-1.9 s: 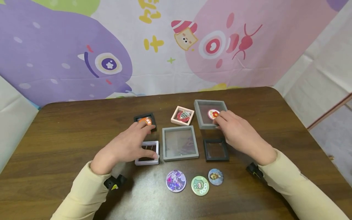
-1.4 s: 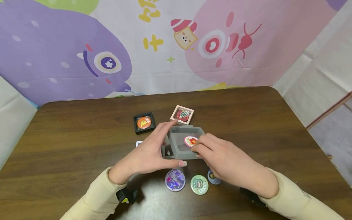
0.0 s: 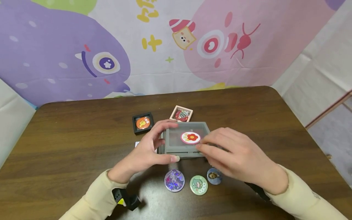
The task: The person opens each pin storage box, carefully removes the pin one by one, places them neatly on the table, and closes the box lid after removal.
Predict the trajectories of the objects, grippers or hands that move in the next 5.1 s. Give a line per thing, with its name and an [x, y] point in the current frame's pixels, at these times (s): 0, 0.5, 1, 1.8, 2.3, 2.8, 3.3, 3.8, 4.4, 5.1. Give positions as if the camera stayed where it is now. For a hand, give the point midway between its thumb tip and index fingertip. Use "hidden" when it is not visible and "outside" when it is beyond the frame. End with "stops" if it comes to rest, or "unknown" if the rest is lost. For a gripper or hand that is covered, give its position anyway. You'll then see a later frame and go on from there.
large gray pin box: [188, 138] [191, 139] [195, 138] [182, 125] [172, 116] [173, 118] [175, 121] [178, 123] [184, 131] [185, 133]
white pin with red flower: [191, 137] [192, 140] [195, 140] [203, 141] [200, 147] [191, 169] stops
left hand: [177, 139] [176, 139] [181, 144] [170, 134] [160, 127] [161, 128] [163, 130] [165, 132] [169, 140] [171, 142]
right hand: [198, 147] [210, 140] [191, 142] [198, 141] [196, 151] [188, 172] [186, 172] [201, 139] stops

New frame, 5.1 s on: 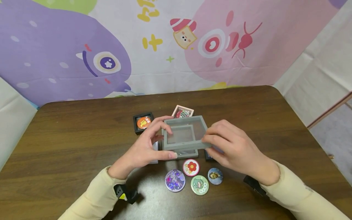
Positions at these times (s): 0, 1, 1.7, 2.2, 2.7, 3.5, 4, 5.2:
large gray pin box: [186, 133] [196, 132] [213, 118] [210, 121] [210, 122] [213, 119] stops
small pink pin box: [183, 113] [183, 113] [183, 113] [183, 113] [183, 113] [180, 114] [178, 113] [177, 131]
red Christmas tree pin: [183, 114] [183, 114] [183, 114] [183, 114] [183, 114] [183, 114] [179, 113] [177, 130]
left hand: [172, 142] [173, 131] [174, 140] [178, 154] [178, 158] [178, 158] [177, 158] [173, 129]
right hand: [201, 141] [206, 132] [221, 121] [218, 132] [219, 134] [190, 123] [182, 123] [188, 140]

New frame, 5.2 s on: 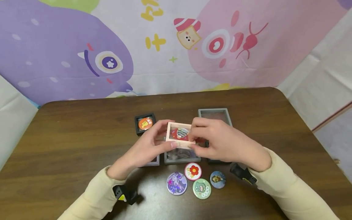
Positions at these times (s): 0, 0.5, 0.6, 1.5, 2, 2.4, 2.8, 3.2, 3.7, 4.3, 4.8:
left hand: [175, 131] [174, 132] [174, 132] [176, 133] [176, 134] [175, 134] [176, 134] [177, 135] [179, 137] [175, 132] [178, 134]
right hand: [190, 143] [186, 141] [183, 141] [183, 142] [181, 144] [182, 144] [183, 144] [183, 145] [185, 147] [187, 143] [189, 135]

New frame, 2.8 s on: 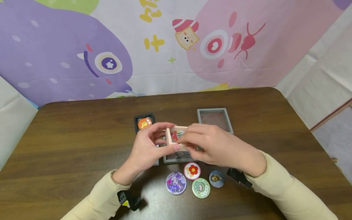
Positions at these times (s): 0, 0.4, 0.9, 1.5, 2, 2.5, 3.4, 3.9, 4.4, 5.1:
small pink pin box: [180, 137] [180, 138] [181, 140] [180, 136] [184, 138] [185, 138] [175, 128] [162, 118] [161, 117] [163, 118]
red Christmas tree pin: [179, 136] [179, 137] [180, 139] [178, 134] [183, 136] [183, 137] [181, 128] [182, 131] [163, 176] [162, 171]
large gray pin box: [180, 150] [180, 150] [180, 150] [180, 150] [180, 150] [180, 150] [180, 150] [180, 150] [180, 150] [181, 143]
left hand: [174, 134] [176, 135] [177, 136] [174, 132] [177, 134] [178, 134] [168, 125] [157, 117] stops
right hand: [181, 144] [182, 144] [184, 147] [186, 143] [188, 134] [184, 138] [187, 123] [187, 131] [169, 169] [172, 170]

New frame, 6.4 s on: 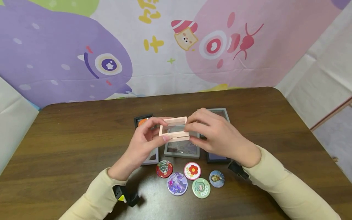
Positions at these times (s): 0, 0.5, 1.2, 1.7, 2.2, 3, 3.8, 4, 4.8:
small pink pin box: [174, 130] [178, 132] [183, 111] [181, 116] stops
small black pin box: [145, 123] [145, 123] [145, 123] [145, 123] [144, 125] [145, 125] [174, 132] stops
orange pin with yellow figure: [143, 123] [143, 123] [143, 123] [143, 123] [142, 123] [146, 125] [173, 131] stops
left hand: [167, 131] [170, 137] [163, 126] [161, 127] [152, 123] [143, 127] [169, 132] [171, 134] [172, 135]
right hand: [184, 133] [185, 140] [190, 119] [185, 123] [186, 118] [192, 125] [178, 137] stops

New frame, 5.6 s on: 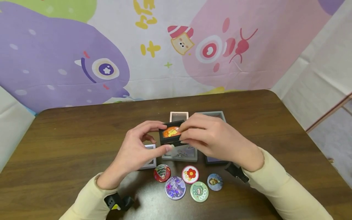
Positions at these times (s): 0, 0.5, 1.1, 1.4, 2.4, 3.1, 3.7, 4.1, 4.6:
small black pin box: [173, 134] [173, 131] [173, 128] [176, 130] [176, 128] [170, 129] [173, 133] [175, 135] [180, 140]
orange pin with yellow figure: [172, 132] [171, 130] [171, 127] [174, 132] [182, 127] [208, 146] [229, 172] stops
small black pin box: [214, 157] [214, 157] [214, 157] [214, 157] [214, 157] [214, 157] [213, 152] [212, 150] [212, 149]
left hand: [168, 135] [166, 133] [168, 132] [171, 134] [170, 134] [164, 132] [167, 137] [168, 139] [173, 143]
right hand: [181, 139] [181, 131] [172, 132] [173, 135] [184, 122] [203, 137] [220, 165] [219, 164] [203, 141]

